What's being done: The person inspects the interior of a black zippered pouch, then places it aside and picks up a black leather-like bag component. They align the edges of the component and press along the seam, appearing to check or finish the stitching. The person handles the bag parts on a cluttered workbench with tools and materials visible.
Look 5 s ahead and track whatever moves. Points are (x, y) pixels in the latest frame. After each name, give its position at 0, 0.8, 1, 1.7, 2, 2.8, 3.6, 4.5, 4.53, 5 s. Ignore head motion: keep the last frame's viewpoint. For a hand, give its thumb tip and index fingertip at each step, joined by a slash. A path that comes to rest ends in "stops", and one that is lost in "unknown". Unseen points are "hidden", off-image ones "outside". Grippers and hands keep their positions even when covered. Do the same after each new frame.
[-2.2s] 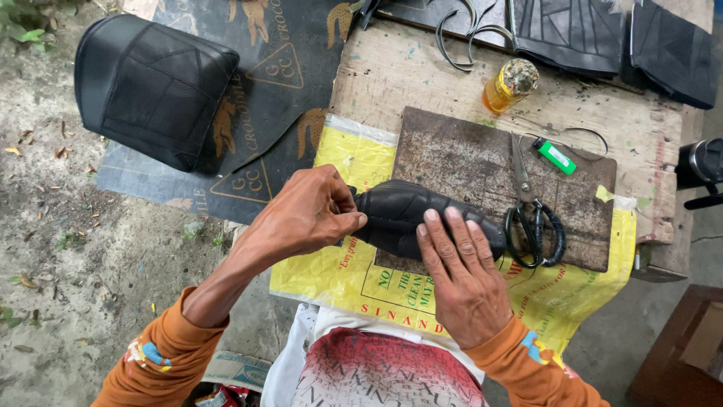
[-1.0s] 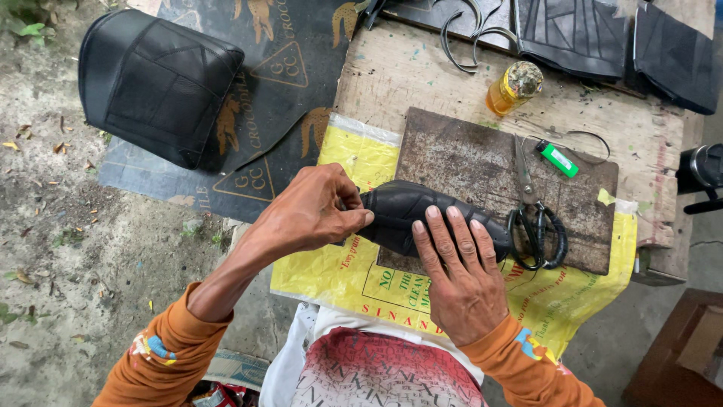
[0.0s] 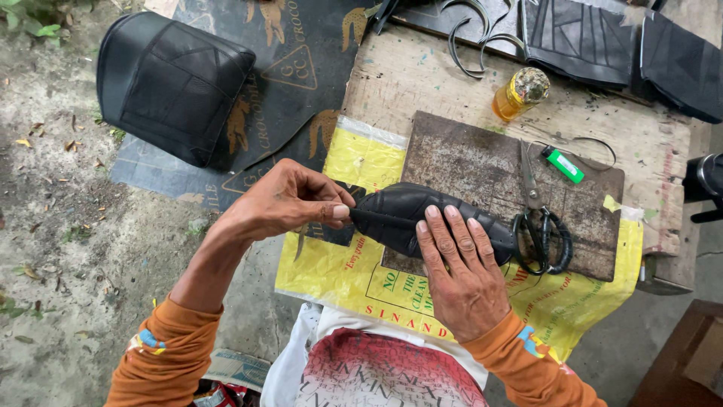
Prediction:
black leather-like bag component: (432, 222) (433, 222) (434, 221) (434, 220) (432, 220) (437, 222) (438, 224) (461, 202) (462, 200) (448, 208)
left hand: (344, 215)/(342, 216) (346, 214)/(342, 214) (345, 212)/(343, 214) (345, 208)/(346, 208) (343, 208)/(344, 208) (349, 209)/(350, 210) (349, 215)/(350, 215) (399, 178)/(399, 177) (407, 174)/(406, 173) (511, 201)/(500, 207)
right hand: (432, 262)/(422, 222) (437, 262)/(418, 219) (435, 263)/(417, 219) (428, 258)/(406, 216) (420, 255)/(412, 218) (442, 262)/(433, 225) (441, 269)/(441, 227) (488, 245)/(524, 204) (487, 241)/(524, 200) (492, 253)/(528, 181)

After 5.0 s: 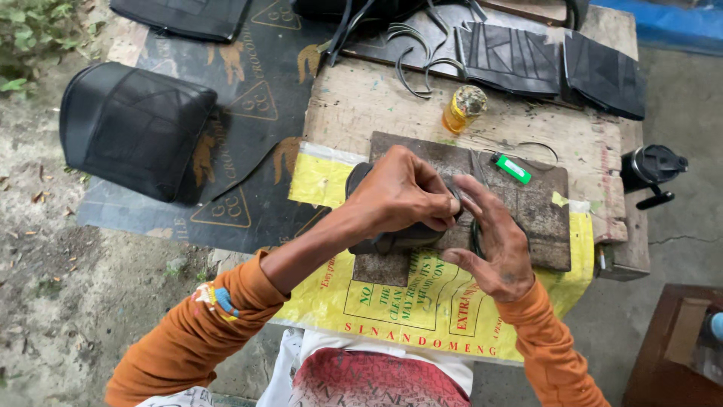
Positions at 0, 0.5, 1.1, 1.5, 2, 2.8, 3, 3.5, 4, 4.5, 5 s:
black leather-like bag component: (401, 215) (405, 218) (414, 217) (414, 226) (421, 221) (423, 213) (423, 213) (424, 218) (425, 213) stops
left hand: (454, 203)/(447, 210) (449, 208)/(441, 213) (400, 229)/(397, 229) (396, 250)/(393, 251) (407, 238)/(405, 238) (408, 224)/(407, 224) (405, 223)/(402, 226) (380, 227)/(372, 229) (382, 214)/(375, 217) (395, 250)/(394, 199) (412, 226)/(406, 211)
right hand: (447, 253)/(470, 185) (435, 234)/(444, 185) (450, 260)/(457, 211) (446, 280)/(457, 234) (453, 268)/(465, 225) (456, 255)/(438, 232) (459, 251)/(439, 229) (467, 258)/(452, 237) (468, 250)/(451, 229) stops

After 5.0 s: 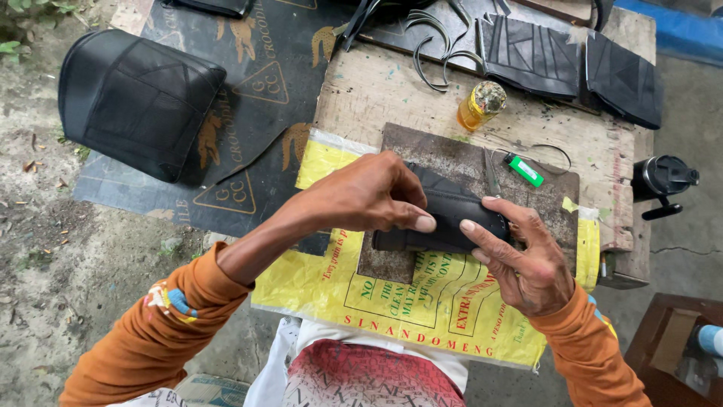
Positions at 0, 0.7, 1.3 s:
left hand: (425, 224)/(419, 208) (413, 219)/(406, 210) (412, 217)/(405, 211)

